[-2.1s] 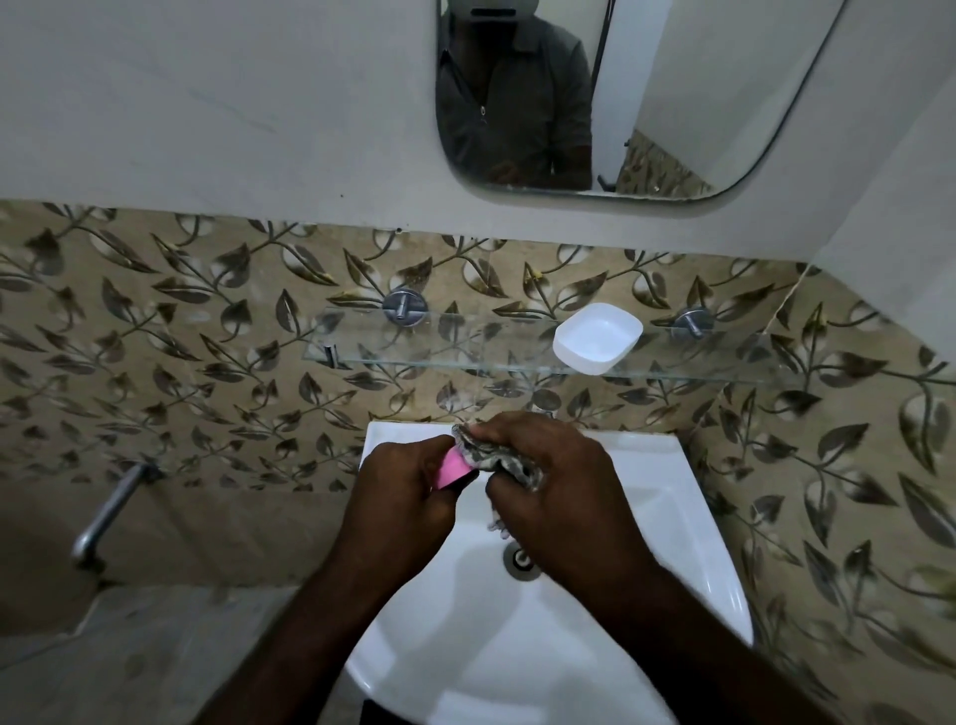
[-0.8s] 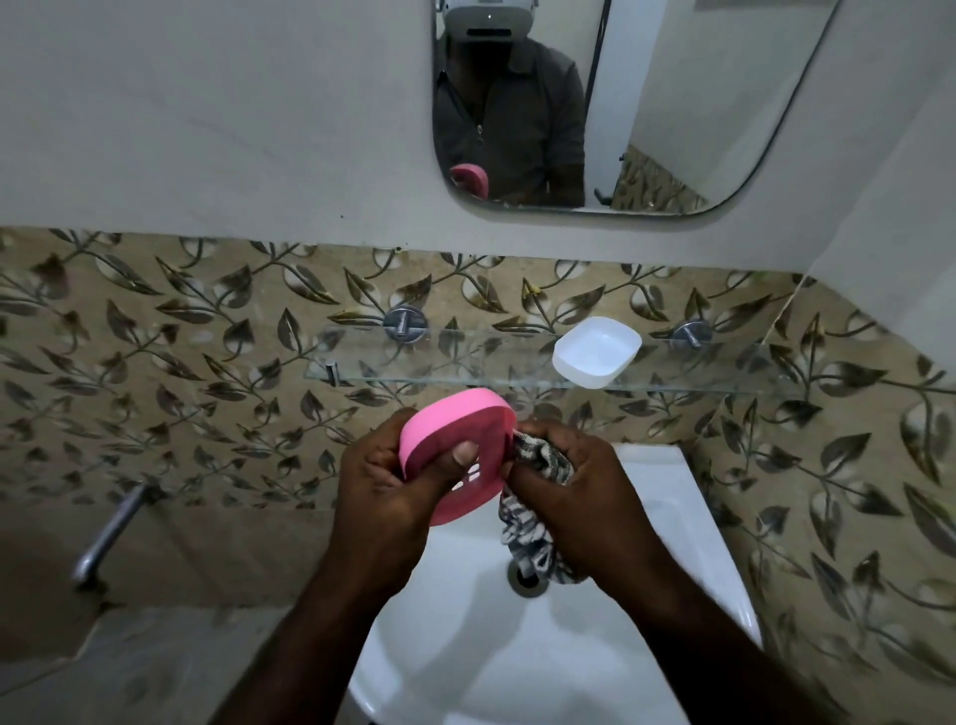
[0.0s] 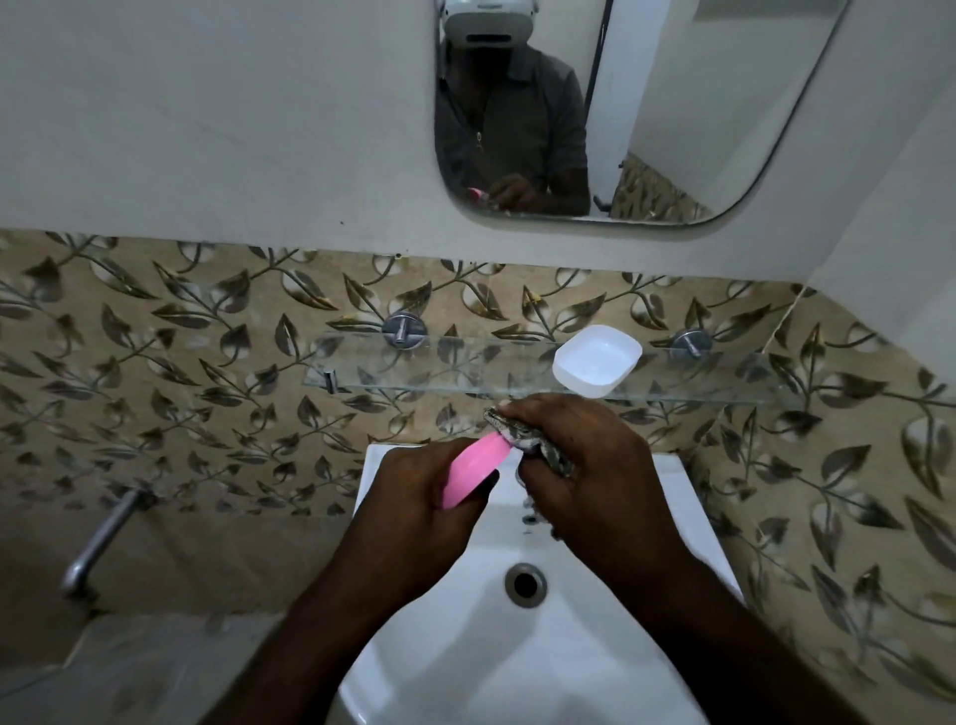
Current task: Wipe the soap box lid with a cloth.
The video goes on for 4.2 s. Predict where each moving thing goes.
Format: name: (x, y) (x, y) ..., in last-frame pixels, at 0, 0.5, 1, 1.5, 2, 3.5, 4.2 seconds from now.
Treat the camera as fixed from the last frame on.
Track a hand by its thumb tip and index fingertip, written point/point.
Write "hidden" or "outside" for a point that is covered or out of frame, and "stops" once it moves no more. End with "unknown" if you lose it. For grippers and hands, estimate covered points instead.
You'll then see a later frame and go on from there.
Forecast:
pink slotted soap box base: (475, 468) (477, 474) (475, 443) (485, 480) (481, 491) (451, 460) (458, 465)
black and white checked cloth: (533, 445) (534, 450) (565, 456) (561, 450) (558, 459) (473, 465) (489, 446)
left hand: (492, 468)/(474, 498) (484, 484)/(472, 501) (487, 468)/(487, 445) (495, 536)/(507, 504) (479, 459)/(510, 473) (428, 412)/(489, 423) (436, 419)/(483, 416)
right hand: (534, 453)/(504, 404) (529, 459)/(501, 414) (540, 424)/(532, 379) (542, 446)/(528, 405) (529, 430)/(517, 408) (463, 474)/(441, 427) (473, 429)/(460, 391)

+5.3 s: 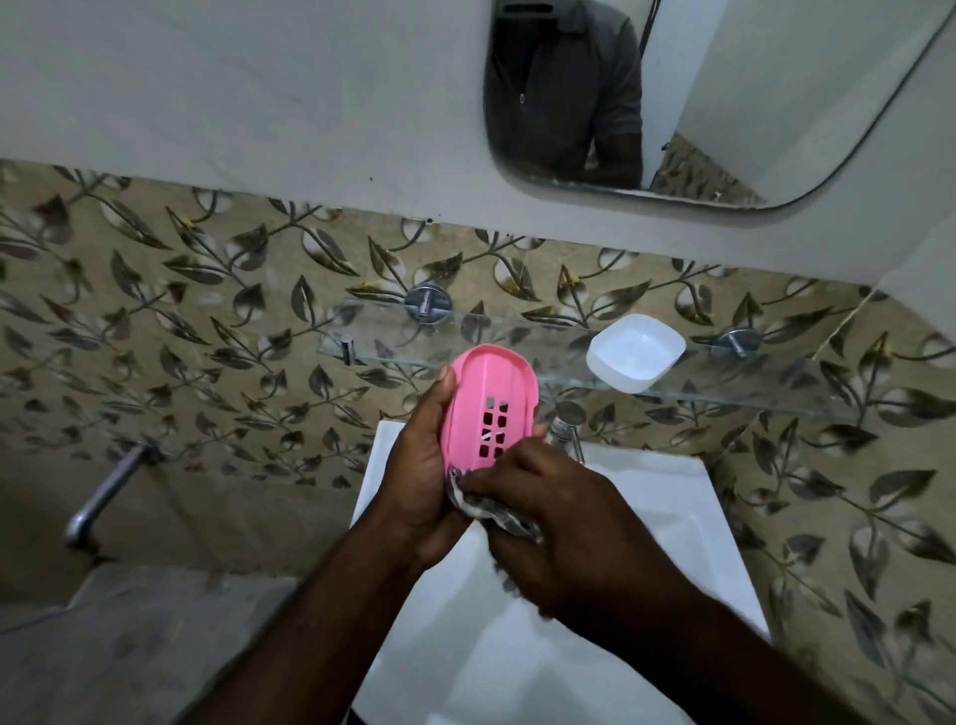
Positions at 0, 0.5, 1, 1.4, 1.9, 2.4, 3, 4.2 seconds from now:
pink slotted soap box base: (490, 422) (507, 416) (519, 444) (520, 435) (503, 435) (499, 442) (498, 442) (493, 407)
black and white checked cloth: (500, 517) (532, 506) (557, 461) (575, 440) (543, 452) (555, 464) (551, 478) (496, 476)
left hand: (450, 374)/(521, 399) (470, 365)/(526, 383) (502, 386)/(539, 396) (498, 380)/(549, 388) (494, 380)/(547, 396) (484, 385)/(541, 396) (465, 388)/(519, 390) (474, 366)/(535, 396)
right hand: (490, 527)/(451, 484) (539, 514)/(501, 476) (537, 458)/(533, 448) (561, 406)/(561, 393) (528, 426)/(521, 412) (534, 423)/(529, 415) (534, 448)/(526, 443) (476, 476)/(451, 438)

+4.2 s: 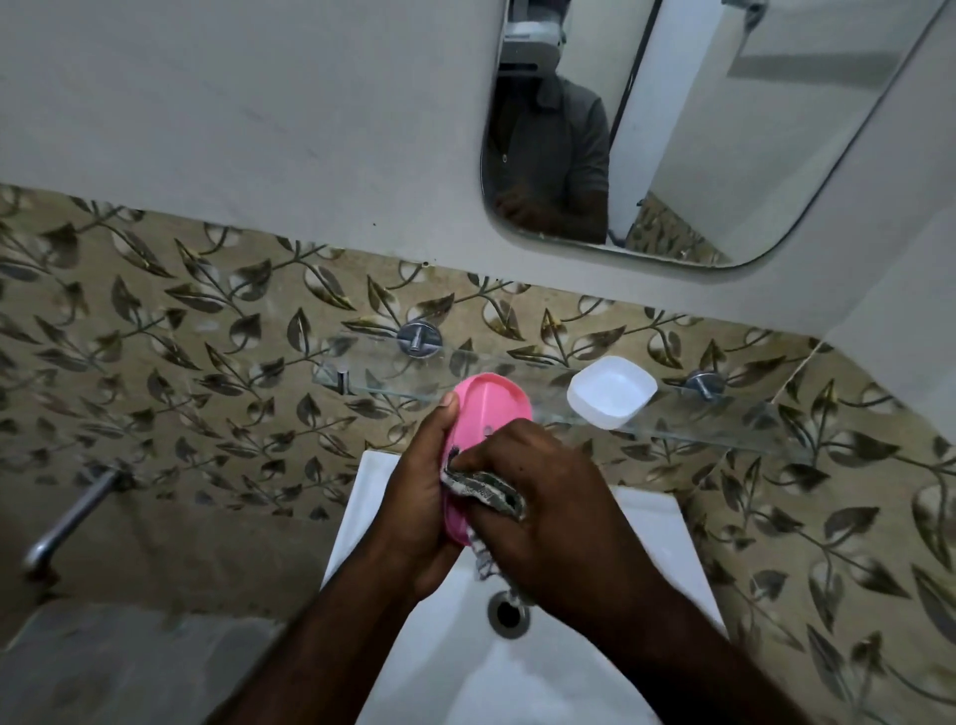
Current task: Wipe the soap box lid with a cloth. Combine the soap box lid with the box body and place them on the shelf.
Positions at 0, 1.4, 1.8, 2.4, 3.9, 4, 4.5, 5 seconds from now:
pink slotted soap box base: (481, 438) (530, 407) (534, 388) (526, 405) hidden hidden (528, 390) (513, 377)
white soap box lid with pink print: (611, 392) (611, 392) (611, 392) (612, 386) (571, 366) (574, 369) (575, 375) (547, 380)
black and white checked cloth: (484, 501) (717, 415) (694, 407) (716, 411) stops
left hand: (465, 400)/(520, 429) (567, 355)/(558, 371) (594, 330)/(564, 355) (610, 352)/(545, 367) (612, 359)/(603, 346) (609, 355)/(605, 343) (544, 336)/(582, 339) (535, 329)/(572, 347)
right hand: (465, 501)/(444, 465) (741, 390)/(750, 374) (713, 379)/(739, 357) (598, 393)/(628, 418) (581, 379)/(593, 322) (594, 375)/(600, 324) (606, 373)/(607, 333) (555, 382)/(576, 335)

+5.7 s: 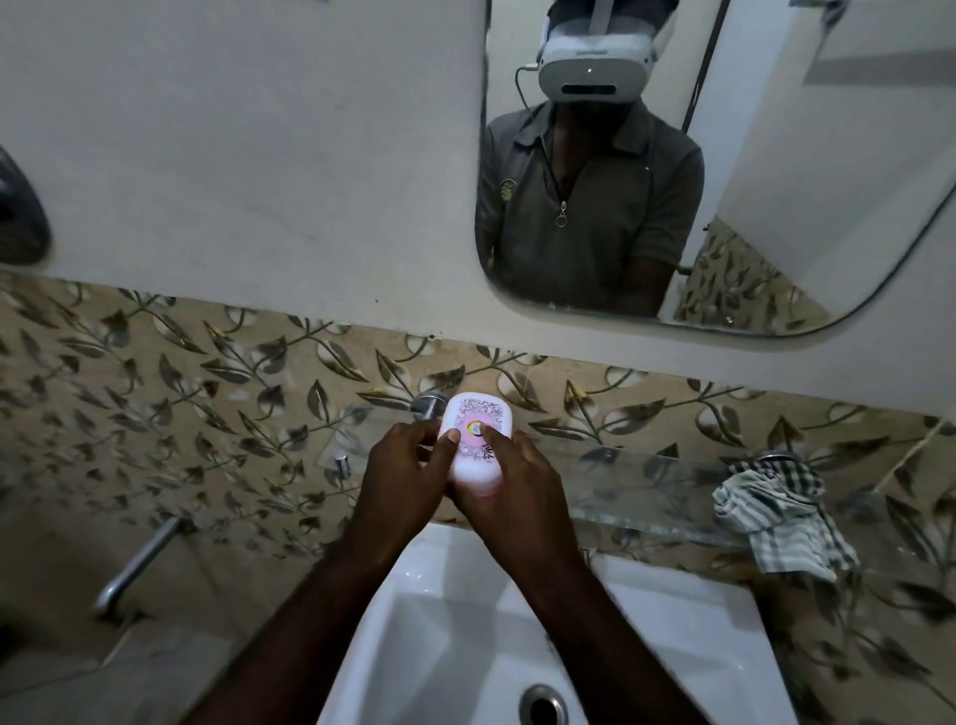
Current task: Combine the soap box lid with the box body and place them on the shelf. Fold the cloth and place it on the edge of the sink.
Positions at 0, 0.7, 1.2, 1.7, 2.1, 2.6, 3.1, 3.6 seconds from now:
black and white checked cloth: (781, 517) (781, 517) (772, 517) (864, 574) (827, 687) (749, 649) (700, 624) (709, 613)
left hand: (453, 431)/(449, 424) (460, 422)/(467, 412) (764, 538)/(764, 547) (814, 528)/(786, 469) (823, 592)/(827, 604) (716, 614)/(703, 577) (686, 705)/(702, 634) (690, 668)/(694, 603)
right hand: (437, 485)/(479, 431) (527, 472)/(557, 417) (784, 438)/(788, 467) (853, 534)/(872, 500) (842, 633)/(824, 604) (783, 652)/(786, 641) (725, 677)/(719, 645) (720, 661)/(724, 643)

